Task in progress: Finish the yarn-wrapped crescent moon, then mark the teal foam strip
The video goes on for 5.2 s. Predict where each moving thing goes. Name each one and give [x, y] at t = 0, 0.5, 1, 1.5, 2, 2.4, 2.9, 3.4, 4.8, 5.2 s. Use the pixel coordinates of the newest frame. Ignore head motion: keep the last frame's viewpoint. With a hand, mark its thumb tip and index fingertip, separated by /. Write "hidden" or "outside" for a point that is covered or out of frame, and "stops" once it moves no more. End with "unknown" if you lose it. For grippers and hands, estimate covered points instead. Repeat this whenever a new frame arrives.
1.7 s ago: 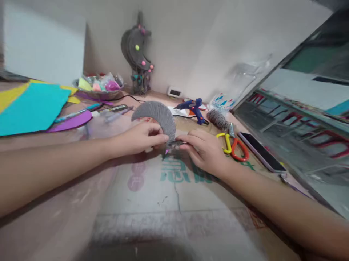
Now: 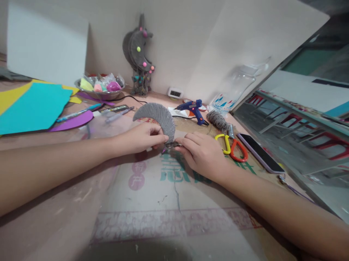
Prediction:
small pink thread snips: [175, 144] [177, 143] [174, 145] [174, 144] [175, 144] [174, 144] [182, 139] [187, 137] stops
left hand: [169, 138]/[158, 146] [170, 137]/[158, 145] [170, 138]/[158, 145] [170, 137]/[159, 145] [170, 137]/[160, 144] [170, 137]/[159, 145] [169, 135]/[158, 144] [171, 141]/[161, 147] [165, 147]/[165, 150] [170, 138]/[160, 147]
right hand: [177, 148]/[177, 143] [179, 146]/[178, 141] [177, 148]/[179, 144] [178, 148]/[180, 144] [178, 148]/[178, 143] [176, 149]/[180, 144] [179, 145]/[180, 137] [176, 141]/[175, 146] stops

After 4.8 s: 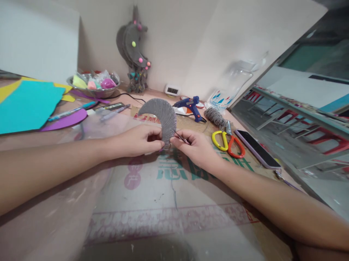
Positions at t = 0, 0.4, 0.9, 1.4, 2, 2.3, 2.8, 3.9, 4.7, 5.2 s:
small pink thread snips: [183, 138] [183, 137] [176, 142] [174, 143] [173, 143] [177, 141] [172, 142] stops
left hand: [162, 145]/[162, 147] [167, 135]/[157, 145] stops
right hand: [171, 139]/[171, 144] [171, 139]/[171, 144] [177, 145]/[174, 138] [177, 145]/[175, 140] [175, 146]/[174, 141] [177, 145]/[176, 139] [174, 146]/[173, 140] stops

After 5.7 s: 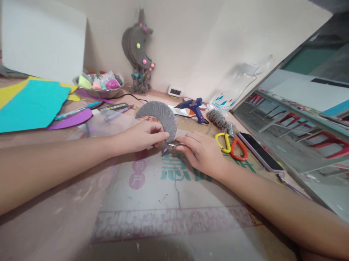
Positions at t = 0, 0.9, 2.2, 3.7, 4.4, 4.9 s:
small pink thread snips: [175, 144] [188, 135] [185, 138] [182, 138] stops
left hand: [169, 135]/[160, 144] [172, 139]/[160, 145] [172, 142]/[162, 146] [170, 137]/[160, 143] stops
right hand: [178, 148]/[176, 142] [177, 137]/[178, 143] [174, 141]/[175, 145] [184, 141]/[180, 134] [183, 142]/[181, 135] [183, 142]/[180, 137]

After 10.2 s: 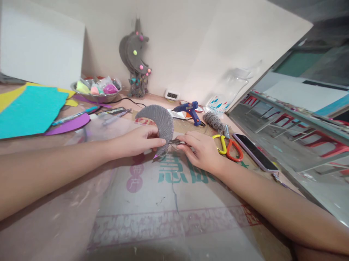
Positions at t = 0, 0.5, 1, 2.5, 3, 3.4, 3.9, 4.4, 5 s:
gray yarn-wrapped crescent moon: [164, 120] [165, 120] [164, 120] [162, 118] [159, 115] [163, 116] [150, 140] [143, 114] [139, 103]
small pink thread snips: [176, 142] [174, 144] [177, 142] [178, 133] [185, 136] stops
left hand: [166, 143]/[161, 148] [166, 143]/[159, 149] [166, 142]/[160, 147] [169, 137]/[156, 146] [168, 137]/[162, 142] [172, 143]/[167, 143] [175, 145]/[170, 141] [170, 131]/[166, 139] [165, 125]/[157, 131]
right hand: [179, 146]/[176, 141] [177, 147]/[175, 142] [179, 146]/[177, 140] [184, 133]/[181, 119] [167, 151]/[168, 151] [171, 147]/[173, 148] [171, 147]/[175, 150] [180, 136]/[178, 135] [191, 159]/[190, 175]

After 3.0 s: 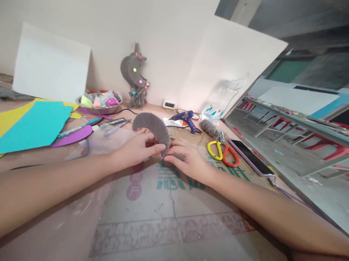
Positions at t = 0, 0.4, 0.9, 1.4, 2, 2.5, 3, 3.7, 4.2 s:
gray yarn-wrapped crescent moon: [156, 125] [160, 126] [148, 149] [142, 125] [138, 115] [145, 114] stops
blue hot glue gun: [186, 118] [186, 118] [186, 118] [186, 118] [186, 118] [186, 118] [190, 118] [192, 145] [190, 146]
left hand: [166, 145]/[160, 150] [169, 151]/[165, 151] [171, 153]/[168, 149] [166, 140]/[164, 147] [162, 134]/[155, 140] [160, 131]/[156, 140] [157, 131]/[154, 143] [157, 131]/[153, 140] [159, 132]/[155, 140]
right hand: [164, 159]/[166, 159] [168, 155]/[170, 155] [168, 154]/[172, 157] [176, 144]/[174, 143] [185, 166]/[186, 181] [194, 124]/[198, 124] [187, 124]/[189, 122] [184, 150]/[185, 150] [182, 150]/[187, 152]

